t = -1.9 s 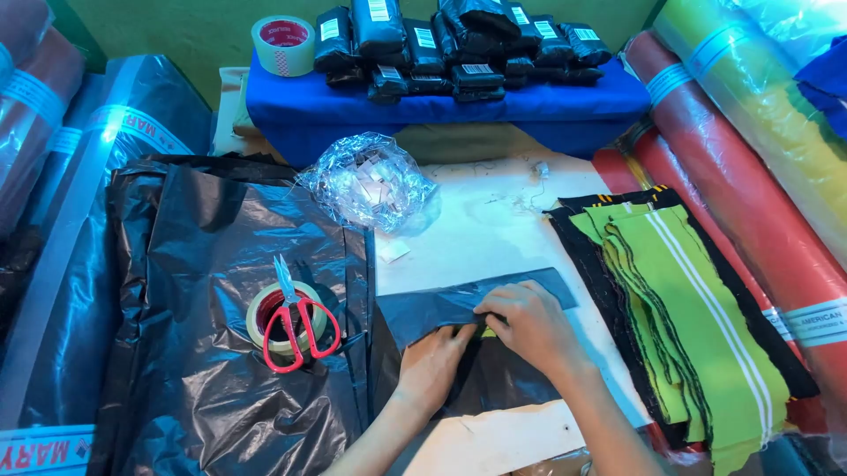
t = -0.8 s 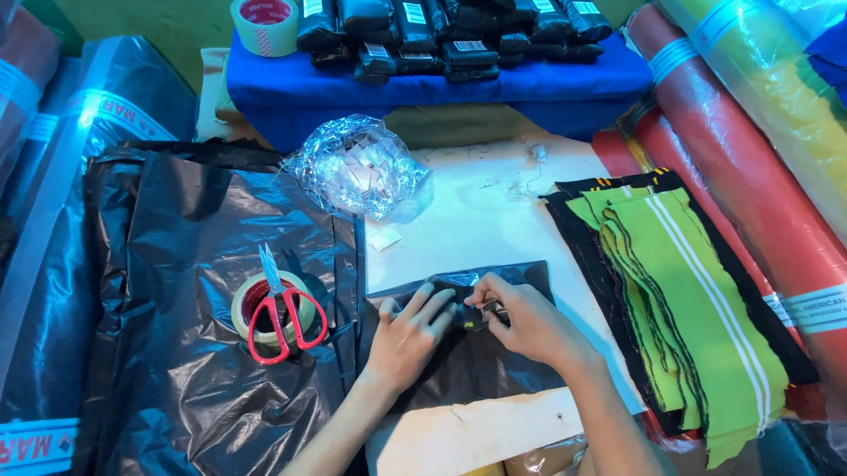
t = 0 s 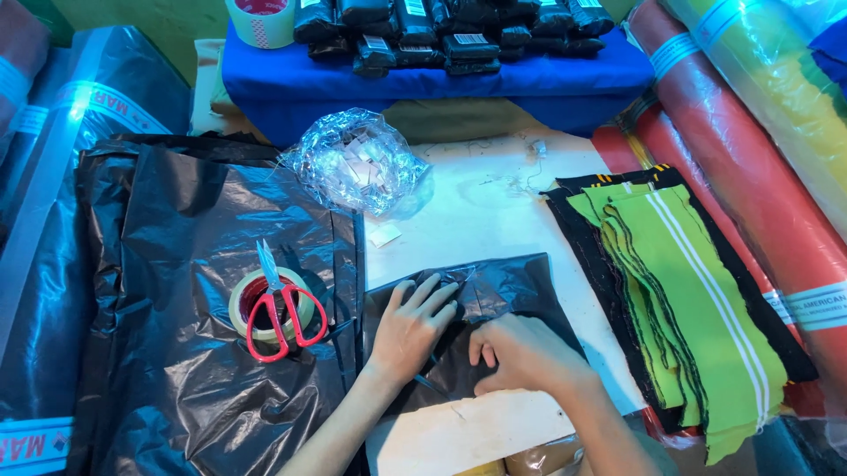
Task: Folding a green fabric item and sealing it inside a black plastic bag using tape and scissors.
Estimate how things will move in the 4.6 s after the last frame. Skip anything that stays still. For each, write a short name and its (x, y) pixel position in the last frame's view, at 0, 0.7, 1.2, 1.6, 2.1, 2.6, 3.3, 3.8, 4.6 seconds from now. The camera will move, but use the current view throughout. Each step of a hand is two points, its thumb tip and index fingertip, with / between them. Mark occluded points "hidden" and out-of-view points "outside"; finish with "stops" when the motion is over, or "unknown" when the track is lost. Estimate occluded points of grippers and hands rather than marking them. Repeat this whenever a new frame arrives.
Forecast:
small black plastic sheet: (466, 331) (463, 324) (459, 337) (461, 333) (458, 327) (455, 323) (459, 299) (453, 298) (440, 295)
folded green fabric bundle: (474, 318) (469, 318) (471, 308) (472, 300) (466, 283) (464, 284) (475, 299) (500, 297) (491, 300)
left hand: (443, 319)/(451, 300) (446, 317)/(455, 304) (451, 307)/(449, 288) (454, 312)/(453, 277) (459, 323)/(457, 288) (437, 315)/(451, 301) (464, 331)/(472, 304) (491, 323)/(501, 307) (478, 321)/(501, 285)
right hand: (483, 394)/(482, 366) (487, 344)/(486, 342) (479, 308)/(471, 282) (489, 296)/(478, 279) (485, 292)/(488, 290) (488, 287)/(481, 273) (535, 287)/(558, 278) (535, 277)/(541, 274) (513, 279)/(504, 278)

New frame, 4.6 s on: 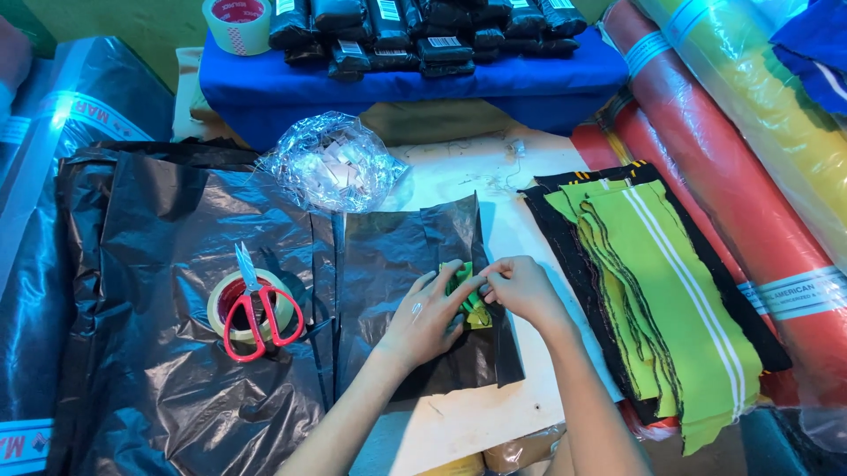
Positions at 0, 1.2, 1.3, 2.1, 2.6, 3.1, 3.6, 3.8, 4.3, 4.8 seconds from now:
small black plastic sheet: (421, 294) (422, 293) (421, 295) (420, 295) (421, 300) (421, 296) (440, 307) (447, 308) stops
folded green fabric bundle: (470, 296) (459, 296) (458, 295) (456, 296) (459, 300) (455, 298) (472, 291) (466, 287) (469, 290) (486, 285)
left hand: (459, 318)/(479, 281) (472, 324)/(467, 285) (473, 324)/(467, 285) (474, 327)/(468, 287) (474, 327)/(467, 288) (467, 326)/(461, 272) (439, 367)/(429, 321) (442, 380)/(434, 334) (436, 373)/(427, 343) (429, 361)/(421, 332)
right hand: (493, 275)/(484, 274) (476, 263)/(468, 239) (474, 251)/(462, 234) (487, 235)/(497, 220) (476, 282)/(498, 280) (469, 283)/(486, 300) (473, 287)/(500, 273) (470, 283)/(489, 263) (473, 286)/(496, 263) (501, 274)/(511, 269)

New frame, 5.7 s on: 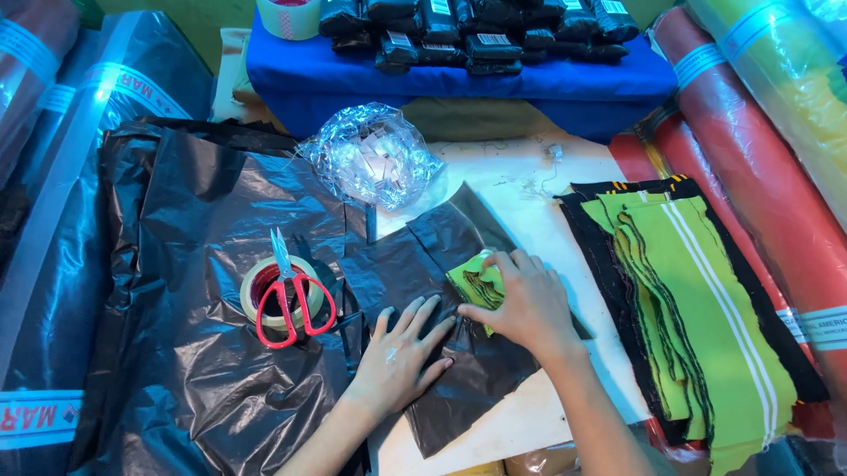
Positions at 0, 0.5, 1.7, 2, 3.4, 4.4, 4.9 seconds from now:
small black plastic sheet: (457, 315) (461, 314) (460, 322) (456, 321) (467, 339) stops
folded green fabric bundle: (480, 284) (495, 265) (486, 281) (494, 277) (502, 294) stops
red-handled scissors: (290, 291) (290, 291) (290, 291) (290, 291) (281, 278) (275, 319) (212, 419)
left hand: (447, 360)/(449, 316) (449, 362)/(448, 317) (445, 344)/(443, 301) (445, 345)/(443, 300) (343, 276)/(340, 267) (245, 287)/(247, 274) (264, 273)/(274, 244)
right hand: (465, 308)/(490, 265) (515, 292)/(498, 259) (486, 298)/(478, 275) (497, 294)/(486, 272) (413, 305)/(411, 302) (367, 294)/(367, 299) (343, 312)/(351, 306)

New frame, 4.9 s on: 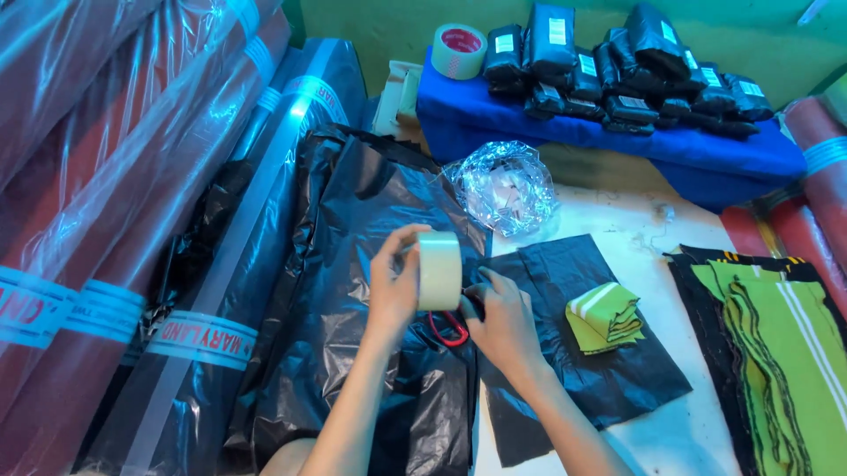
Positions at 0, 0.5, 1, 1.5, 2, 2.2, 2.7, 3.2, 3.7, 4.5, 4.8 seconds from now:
clear packing tape roll: (435, 271) (449, 281) (445, 281) (457, 285) (462, 292) (463, 294) (461, 295) (461, 303) stops
left hand: (417, 250)/(430, 229) (431, 258)/(444, 238) (457, 279)/(439, 240) (486, 307)/(459, 243) (481, 307)/(460, 252) (481, 309)/(462, 256) (479, 308)/(462, 256) (475, 317)/(465, 267) (473, 316)/(462, 267) (475, 306)/(452, 280) (476, 300)/(447, 281)
right hand: (462, 298)/(467, 295) (464, 297)/(482, 265) (467, 284)/(462, 266) (483, 263)/(484, 264) (495, 265)/(486, 246) (491, 268)/(481, 263) (491, 273)/(486, 267) (491, 283)/(489, 279) (489, 276)/(481, 265) (495, 266)/(490, 275) (488, 267)/(488, 267)

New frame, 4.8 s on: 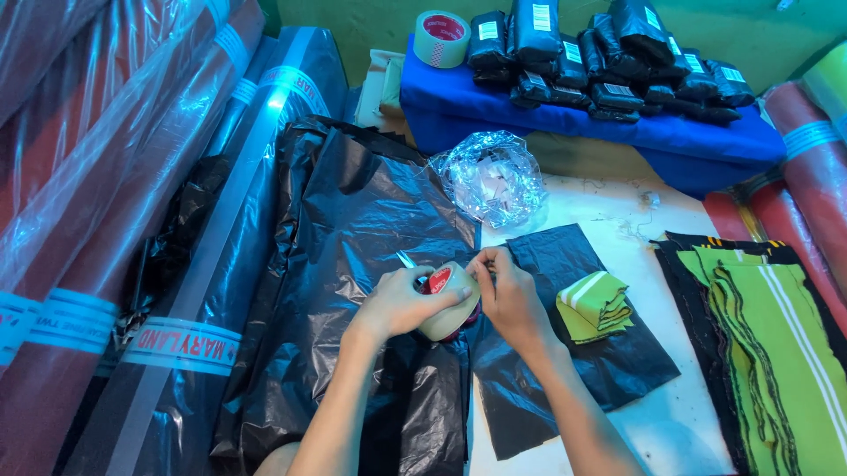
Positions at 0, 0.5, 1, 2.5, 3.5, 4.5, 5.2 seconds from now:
red-handled scissors: (409, 263) (409, 263) (409, 263) (409, 263) (442, 325) (547, 336) (549, 346)
clear packing tape roll: (447, 299) (442, 303) (455, 290) (478, 327) (415, 283) (465, 340) (480, 370)
strip of clear tape: hidden hidden hidden hidden hidden (489, 284) (499, 312)
left hand: (465, 297)/(435, 278) (457, 285)/(433, 276) (484, 308)/(457, 257) (496, 314)/(463, 306) (417, 269)/(407, 214) (472, 338)/(483, 264) (505, 360)/(520, 296)
right hand: (475, 263)/(475, 263) (477, 281)/(471, 258) (482, 258)/(476, 260) (495, 210)/(494, 210) (448, 306)/(454, 288) (570, 341)/(551, 338) (567, 352)/(554, 375)

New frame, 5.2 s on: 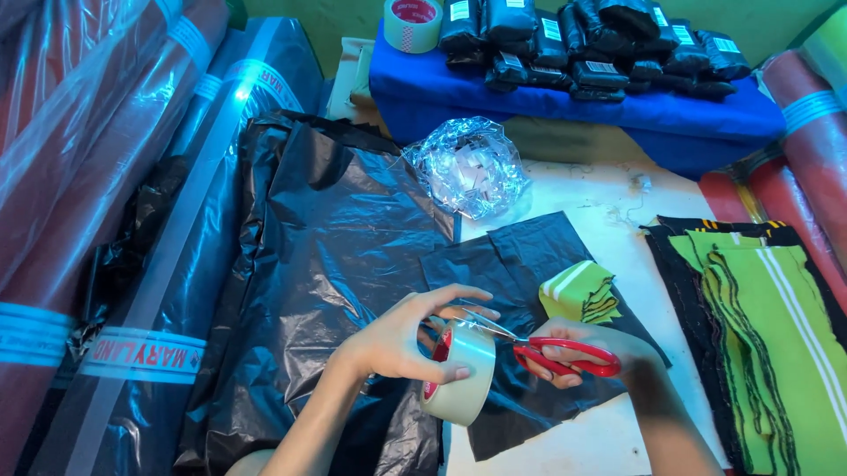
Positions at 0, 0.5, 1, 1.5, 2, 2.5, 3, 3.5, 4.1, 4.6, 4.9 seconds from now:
red-handled scissors: (532, 345) (528, 331) (415, 338) (415, 338) (415, 338) (415, 338) (415, 338) (415, 338) (415, 338) (422, 304) (422, 301)
clear packing tape roll: (459, 373) (413, 318) (396, 293) (385, 253) (355, 274) stops
strip of clear tape: (466, 315) (413, 251) (352, 226) (307, 254) (454, 311) (500, 317) (494, 315) (482, 301) (450, 254) (414, 260) (386, 241)
left hand: (468, 368)/(492, 295) (417, 332)/(415, 228) (392, 316)/(359, 199) (241, 250)/(264, 196) (396, 300)/(433, 267) (469, 298)/(476, 276) (471, 287)/(462, 266) (464, 290)/(465, 290) (446, 256)/(448, 259) (408, 252)/(393, 232) (401, 241)/(387, 229)
right hand: (549, 352)/(538, 376) (529, 338)/(532, 359) (428, 278)/(418, 272) (366, 296)/(360, 276) (497, 298)/(473, 304) (514, 321)/(496, 321) (516, 324)/(512, 315) (514, 335)/(504, 309) (497, 319)/(493, 313) (423, 326)/(440, 312) (420, 319)/(445, 312)

